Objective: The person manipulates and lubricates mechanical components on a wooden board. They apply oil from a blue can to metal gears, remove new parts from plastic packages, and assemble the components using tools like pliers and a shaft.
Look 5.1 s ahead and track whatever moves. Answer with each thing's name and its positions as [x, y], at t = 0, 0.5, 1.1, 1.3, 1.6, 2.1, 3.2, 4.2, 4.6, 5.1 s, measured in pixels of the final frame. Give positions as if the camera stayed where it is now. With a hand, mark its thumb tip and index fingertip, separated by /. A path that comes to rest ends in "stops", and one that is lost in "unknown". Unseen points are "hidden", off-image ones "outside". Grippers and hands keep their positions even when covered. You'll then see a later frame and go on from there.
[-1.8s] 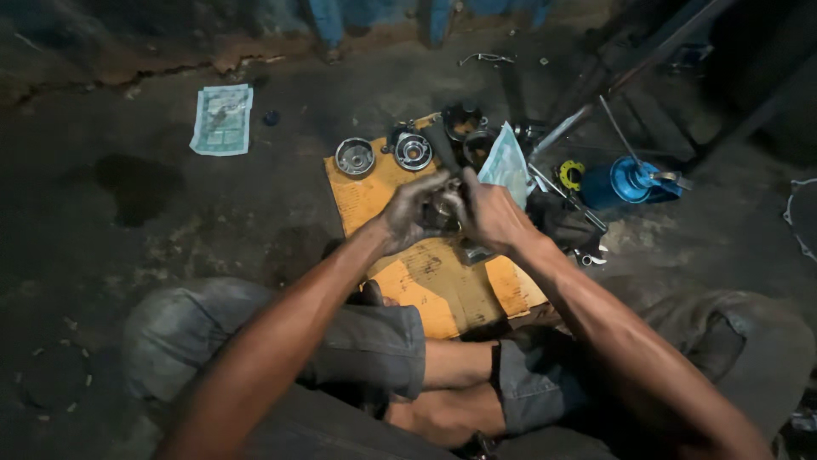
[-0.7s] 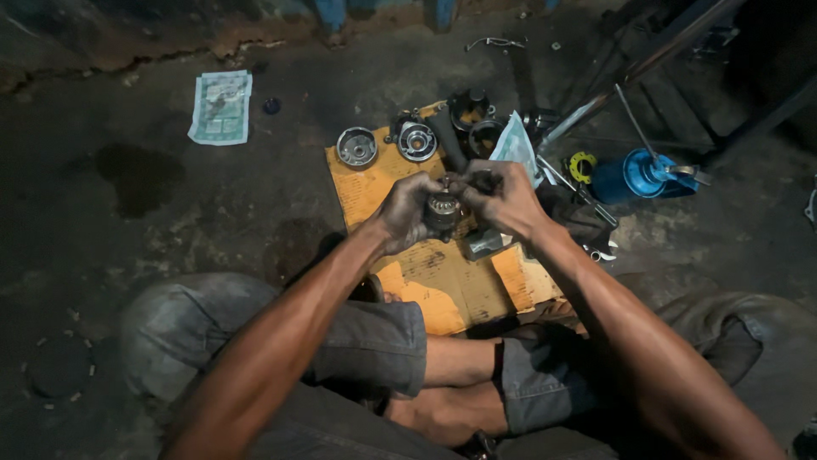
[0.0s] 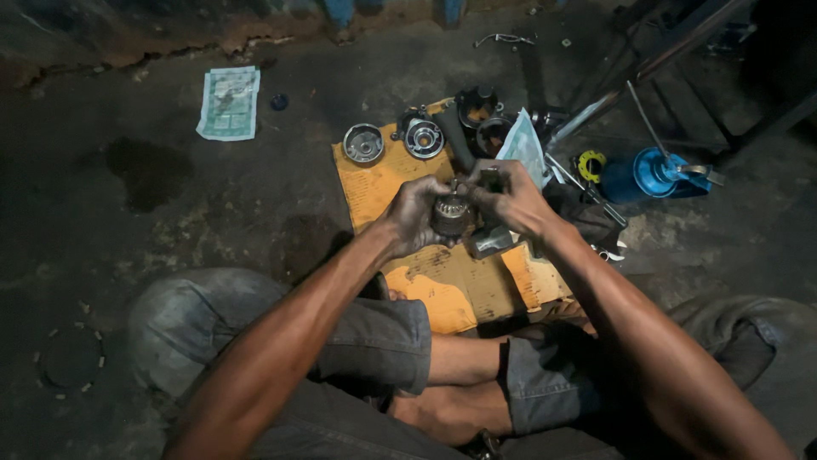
metal starter pinion gear with shaft: [449, 213] [448, 213] [444, 216] [445, 217] [440, 216] [439, 211] [437, 211] [435, 203] [425, 189] [427, 191]
dark cloth rag: [585, 217] [585, 217] [585, 217] [585, 217] [585, 217] [585, 217] [585, 217] [585, 217] [585, 217] [558, 223]
left hand: [443, 183]/[469, 196] [440, 178]/[468, 199] [444, 186]/[465, 201] [445, 192]/[460, 201] [452, 200]/[454, 209] [458, 184]/[451, 208] [445, 186]/[446, 192] [442, 173]/[448, 184] [428, 163]/[435, 178] [436, 169]/[442, 175]
right hand: [470, 191]/[468, 192] [467, 183]/[466, 189] [464, 197]/[460, 188] [465, 199]/[457, 188] [482, 206]/[475, 194] [485, 213]/[475, 198] [480, 235]/[467, 196] [451, 196]/[456, 187] [502, 220]/[509, 220] [567, 224]/[572, 213]

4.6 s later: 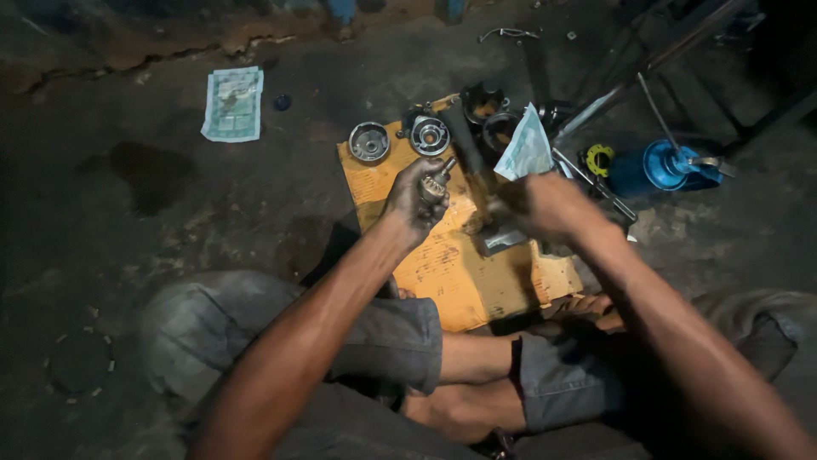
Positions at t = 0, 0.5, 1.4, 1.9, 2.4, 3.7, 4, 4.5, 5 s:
metal starter pinion gear with shaft: [431, 187] [433, 189] [449, 203] [455, 202] [457, 192] [443, 213] [454, 192] stops
dark cloth rag: [603, 211] [566, 221] [494, 222] [493, 224] [488, 236] [491, 233] [498, 222] [496, 208] [506, 222]
orange-handled circlip pliers with pointed tips: hidden hidden hidden hidden hidden [316, 100] [316, 100] [315, 92] [312, 68]
left hand: [434, 161]/[441, 176] [443, 166]/[448, 173] [461, 183]/[462, 191] [466, 178]/[451, 185] [478, 203]/[469, 187] [451, 183]/[442, 150] [355, 109]/[331, 108] [318, 125]/[296, 125] [295, 85]/[296, 99]
right hand: [510, 218]/[516, 218] [575, 222]/[579, 211] [481, 219]/[488, 187] [481, 183]/[471, 183] [485, 182]/[475, 186] [475, 180]/[474, 202] [489, 165]/[489, 182] [483, 165]/[483, 177] [486, 166]/[486, 175]

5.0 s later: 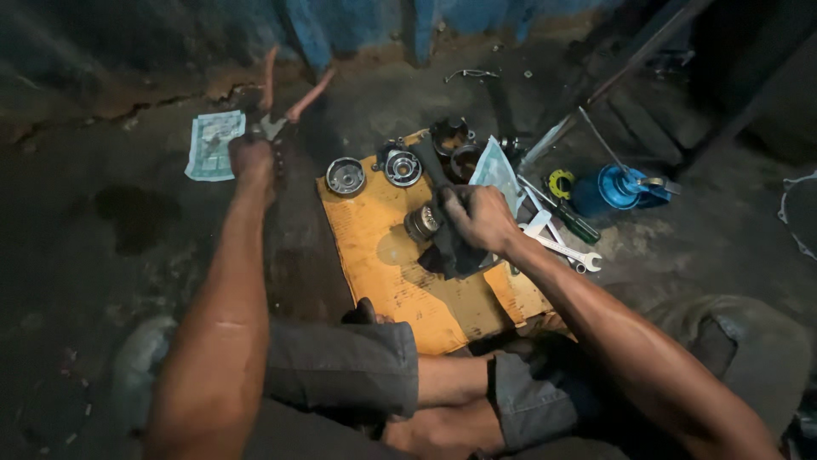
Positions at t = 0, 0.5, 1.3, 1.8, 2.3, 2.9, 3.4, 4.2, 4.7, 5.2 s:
metal starter pinion gear with shaft: [423, 222] [424, 259] [416, 264] [416, 256] [418, 255] [408, 261] [405, 258] [412, 270] stops
dark cloth rag: [453, 248] [455, 268] [445, 282] [443, 276] [462, 273] [530, 243] [575, 226] [551, 213] stops
orange-handled circlip pliers with pointed tips: [277, 118] [407, 210] [433, 237] [436, 230] [434, 230] [432, 231] [442, 233] [457, 207] [466, 193] [457, 192]
left hand: [266, 132]/[269, 144] [382, 201]/[386, 217] [429, 263]/[435, 232] [426, 265]/[428, 230] [434, 262]/[431, 236] [424, 255]/[425, 235] [422, 250]/[418, 234] [403, 203]/[396, 193] [447, 216]/[444, 203] [427, 201]/[433, 194]
right hand: [445, 196]/[448, 203] [446, 219]/[447, 226] [442, 240]/[434, 225] [439, 243]/[433, 220] [500, 251]/[500, 235] [619, 206]/[617, 196] [629, 205]/[637, 198] [477, 213]/[488, 202] [483, 160]/[451, 168] [472, 166]/[453, 187]

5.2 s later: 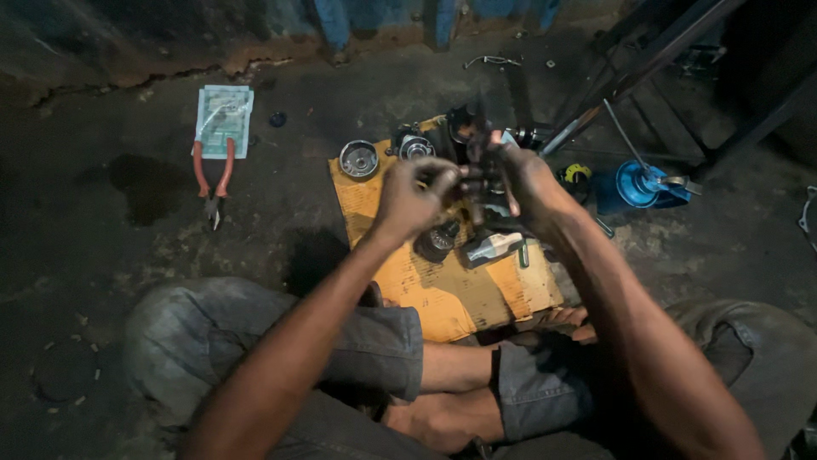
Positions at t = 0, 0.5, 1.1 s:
small metal retaining ring: [454, 175] [422, 150] [423, 158]
left hand: [451, 179]/[457, 172] [411, 155]/[421, 150] [412, 161]/[421, 156]
right hand: [500, 146]/[478, 167] [499, 185]/[495, 194] [488, 216]/[494, 193]

